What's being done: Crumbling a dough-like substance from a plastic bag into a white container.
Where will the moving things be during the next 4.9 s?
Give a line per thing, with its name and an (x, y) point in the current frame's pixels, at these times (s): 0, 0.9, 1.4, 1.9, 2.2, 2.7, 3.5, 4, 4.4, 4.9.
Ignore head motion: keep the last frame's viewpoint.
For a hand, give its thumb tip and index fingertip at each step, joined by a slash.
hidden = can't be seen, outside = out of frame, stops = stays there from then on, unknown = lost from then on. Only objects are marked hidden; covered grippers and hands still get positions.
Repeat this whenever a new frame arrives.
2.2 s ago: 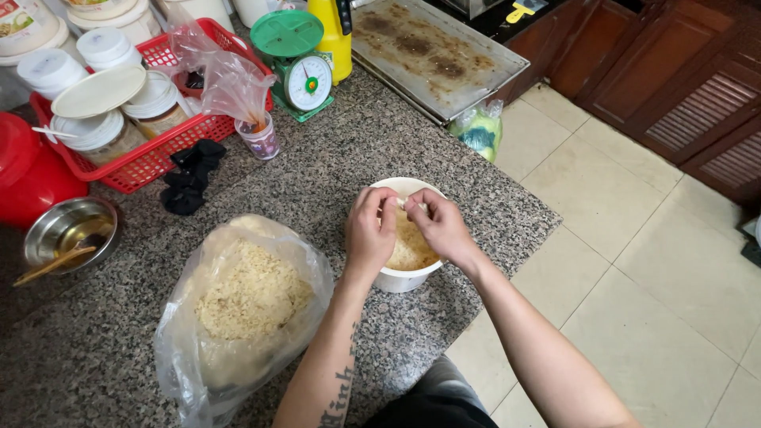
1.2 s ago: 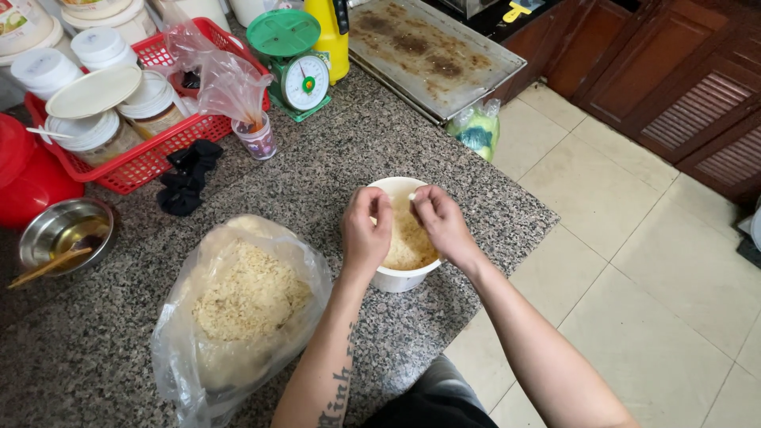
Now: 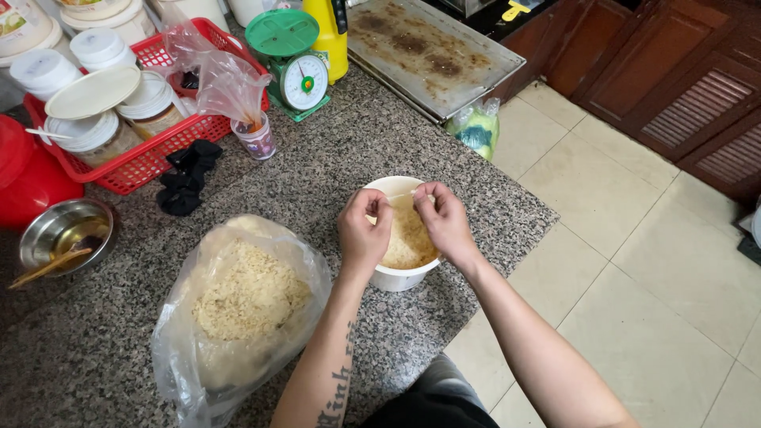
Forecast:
small pale dough-like piece: (411, 193) (405, 200) (406, 203) (427, 197) (417, 200) (413, 193) (415, 200) (407, 198) (409, 198) (418, 198)
left hand: (386, 202)/(387, 204) (402, 205)/(400, 206) (406, 209)/(407, 201) (404, 206)/(405, 222) (420, 215)/(416, 206) (414, 208)/(407, 197) (387, 196)/(391, 196) (399, 203)/(399, 205) (397, 200)/(397, 204) (416, 213)/(421, 206)
right hand: (417, 195)/(412, 197) (409, 204)/(405, 206) (410, 198)/(405, 209) (437, 190)/(422, 180) (423, 199)/(408, 186) (423, 197)/(413, 176) (421, 197)/(414, 202) (411, 198)/(411, 201) (417, 197)/(415, 198) (420, 222)/(409, 182)

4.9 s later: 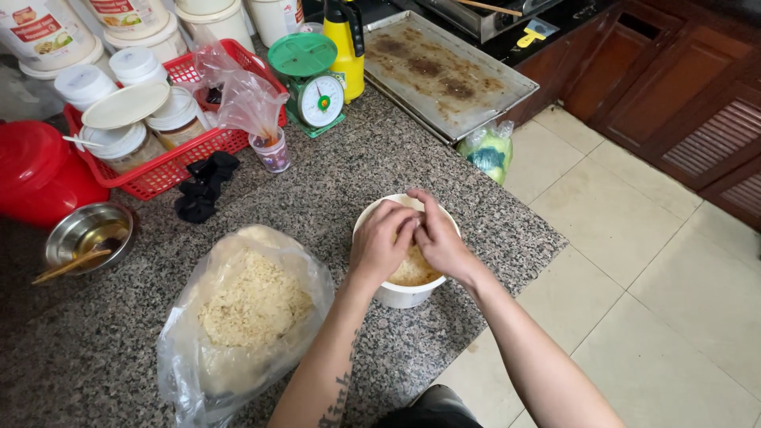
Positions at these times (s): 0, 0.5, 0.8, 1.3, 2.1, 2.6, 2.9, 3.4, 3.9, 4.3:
left hand: (412, 223)/(417, 216) (401, 210)/(403, 209) (391, 204)/(393, 208) (409, 210)/(410, 202) (398, 210)/(400, 210) (393, 207)/(394, 208) (403, 213)/(401, 212) stops
right hand: (416, 232)/(407, 192) (408, 216)/(406, 212) (417, 206)/(411, 209) (421, 221)/(415, 187) (423, 212)/(405, 206) (411, 214)/(407, 217) (409, 215)/(406, 212) (411, 209)/(409, 207) (414, 206)/(407, 206) (405, 218)/(399, 211)

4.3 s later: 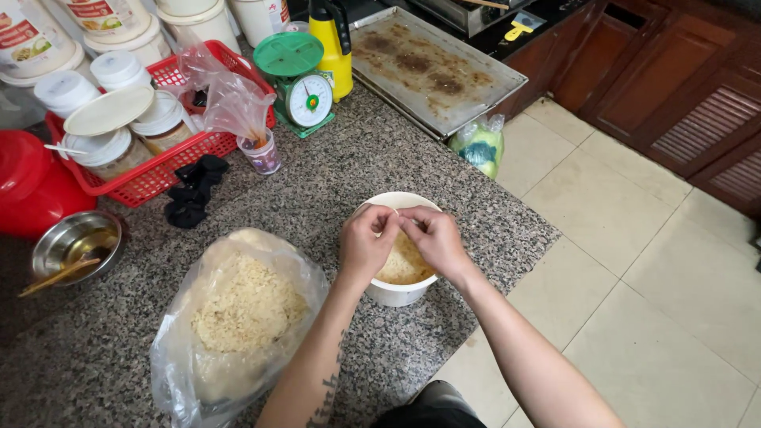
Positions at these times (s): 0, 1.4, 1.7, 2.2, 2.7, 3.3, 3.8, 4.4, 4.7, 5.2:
small pale dough-like piece: (397, 213) (413, 210) (413, 201) (405, 203) (417, 199) (401, 208) (413, 205) stops
left hand: (397, 219)/(395, 220) (308, 379)/(302, 365) (387, 235)/(388, 231) (401, 208)/(403, 211) (383, 208)/(387, 206) (399, 215)/(400, 218) (388, 209)/(389, 211) (380, 206)/(384, 209) (401, 210)/(399, 201) (393, 206)/(395, 206)
right hand: (399, 223)/(393, 217) (417, 213)/(413, 209) (416, 203)/(413, 203) (408, 209)/(405, 206) (419, 203)/(415, 200) (404, 213)/(403, 210) (419, 200)/(414, 205) (418, 203)/(414, 204) (417, 216)/(413, 188) (422, 207)/(407, 194)

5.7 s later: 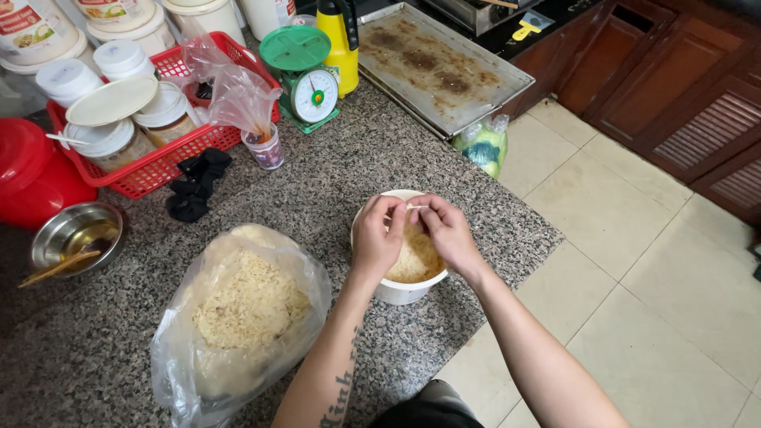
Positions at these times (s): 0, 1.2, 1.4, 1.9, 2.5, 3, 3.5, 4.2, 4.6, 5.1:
left hand: (402, 207)/(403, 208) (403, 211)/(403, 211) (404, 214)/(403, 215) (405, 219)/(403, 221) (393, 211)/(392, 212) (398, 210)/(399, 212) (397, 212)/(398, 212) (403, 212)/(397, 201) (406, 213)/(404, 206) (386, 208)/(391, 206)
right hand: (424, 209)/(408, 202) (413, 208)/(410, 209) (410, 215)/(407, 213) (410, 217)/(409, 213) (422, 201)/(419, 203) (422, 202)/(418, 208) (416, 206)/(412, 210) (419, 204)/(412, 207) (412, 206)/(408, 216) (436, 192)/(418, 194)

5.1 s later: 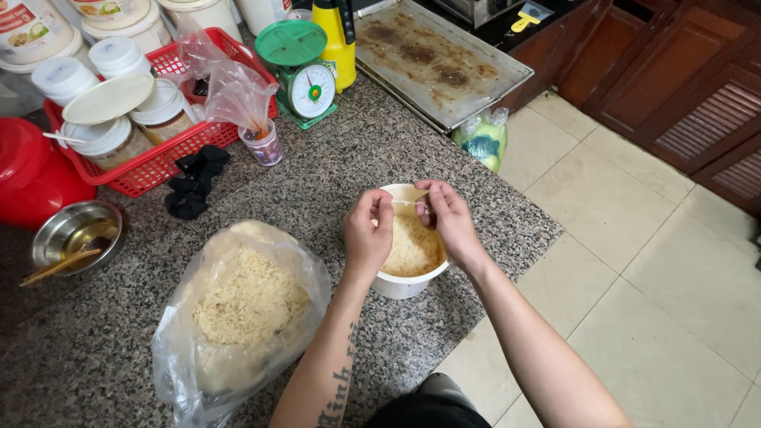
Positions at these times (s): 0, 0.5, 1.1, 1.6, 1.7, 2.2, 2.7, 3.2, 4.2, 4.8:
left hand: (384, 202)/(389, 200) (407, 215)/(408, 198) (408, 214)/(407, 208) (396, 204)/(400, 202) (391, 201)/(393, 199) (401, 211)/(400, 211) (390, 204)/(390, 204) (400, 209)/(398, 210) (390, 204)/(390, 205) (381, 204)/(383, 205)
right hand: (435, 185)/(416, 187) (418, 205)/(412, 180) (419, 202)/(413, 184) (407, 209)/(405, 209) (411, 205)/(407, 208) (407, 204)/(404, 209) (414, 202)/(410, 203) (408, 206)/(405, 207) (416, 196)/(411, 200) (417, 195)/(413, 197)

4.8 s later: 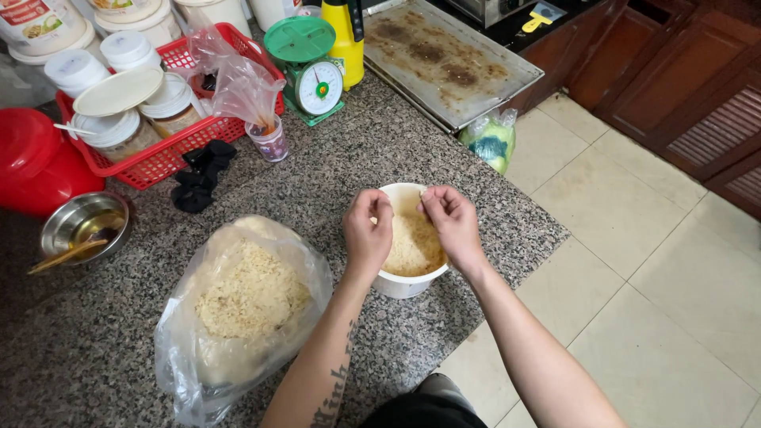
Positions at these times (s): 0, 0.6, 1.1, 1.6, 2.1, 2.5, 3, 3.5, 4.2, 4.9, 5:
small pale dough-like piece: (422, 194) (410, 201) (409, 201) (428, 194) (410, 220) (437, 217) (439, 221) (441, 208) (414, 203) (413, 200) (422, 199)
left hand: (387, 203)/(390, 204) (405, 210)/(405, 210) (405, 212)/(405, 211) (384, 205)/(387, 205) (395, 228)/(397, 227) (438, 234)/(435, 223) (435, 225)/(431, 227) (354, 270)/(342, 274) (407, 201)/(410, 202) (405, 201)/(407, 200) (396, 198)/(397, 197)
right hand: (424, 195)/(420, 197) (414, 208)/(411, 207) (413, 209)/(411, 208) (432, 200)/(424, 200) (419, 227)/(414, 221) (455, 188)/(426, 196) (444, 226)/(439, 217) (448, 209)/(438, 209) (418, 203)/(418, 199) (421, 203)/(423, 190) (428, 198)/(430, 187)

